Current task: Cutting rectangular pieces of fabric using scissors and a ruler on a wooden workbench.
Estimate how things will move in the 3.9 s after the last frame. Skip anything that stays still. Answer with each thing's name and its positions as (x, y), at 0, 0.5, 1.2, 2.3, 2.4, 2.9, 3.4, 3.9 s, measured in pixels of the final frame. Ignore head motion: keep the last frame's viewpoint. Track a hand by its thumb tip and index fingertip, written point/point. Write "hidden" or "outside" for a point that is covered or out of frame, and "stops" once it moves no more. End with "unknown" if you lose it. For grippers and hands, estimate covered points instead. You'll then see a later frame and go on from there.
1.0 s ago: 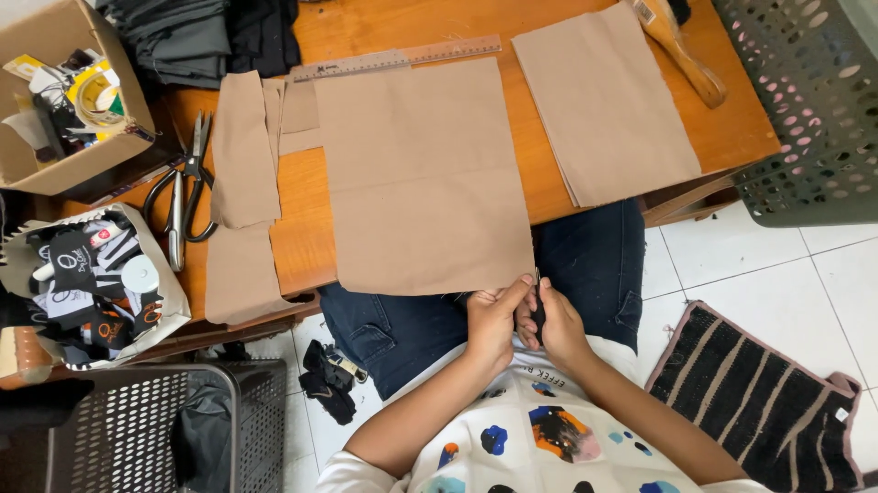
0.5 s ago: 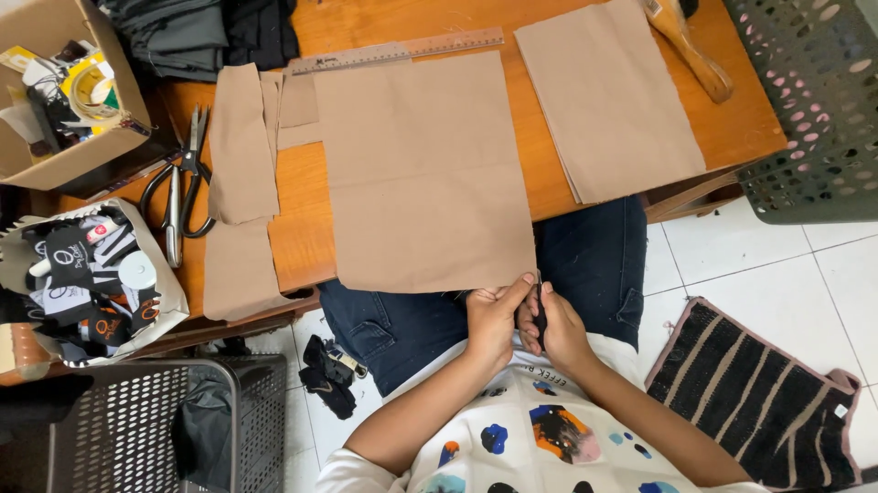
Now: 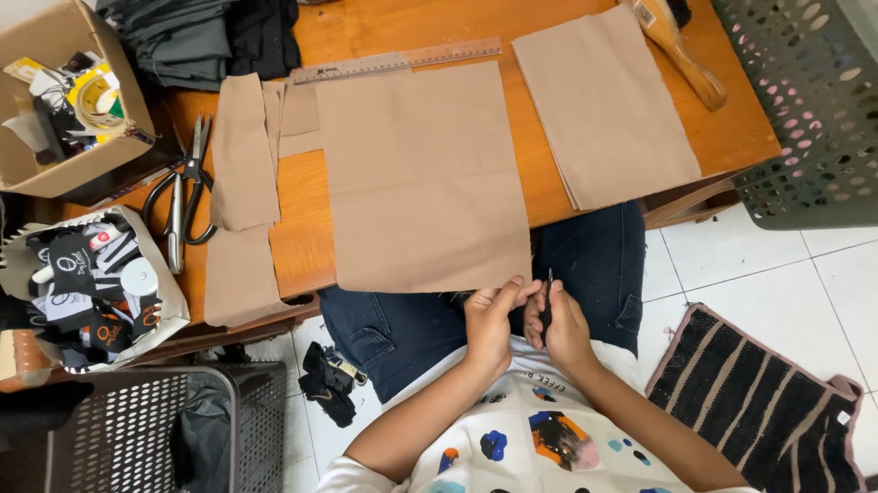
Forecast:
small black thread snips: (549, 294) (553, 277) (544, 281) stops
left hand: (523, 278)/(525, 287) (524, 275)/(524, 294) (520, 261)/(498, 249) (528, 266)/(501, 250) (527, 267)/(502, 250) (522, 265)/(497, 249) (519, 267)/(504, 259) (519, 266)/(509, 263)
right hand: (559, 281)/(537, 307) (532, 279)/(530, 277) (549, 270)/(528, 300) (545, 267)/(525, 293) (545, 267)/(525, 294) (548, 263)/(527, 293) (544, 262)/(523, 290) (544, 263)/(521, 289)

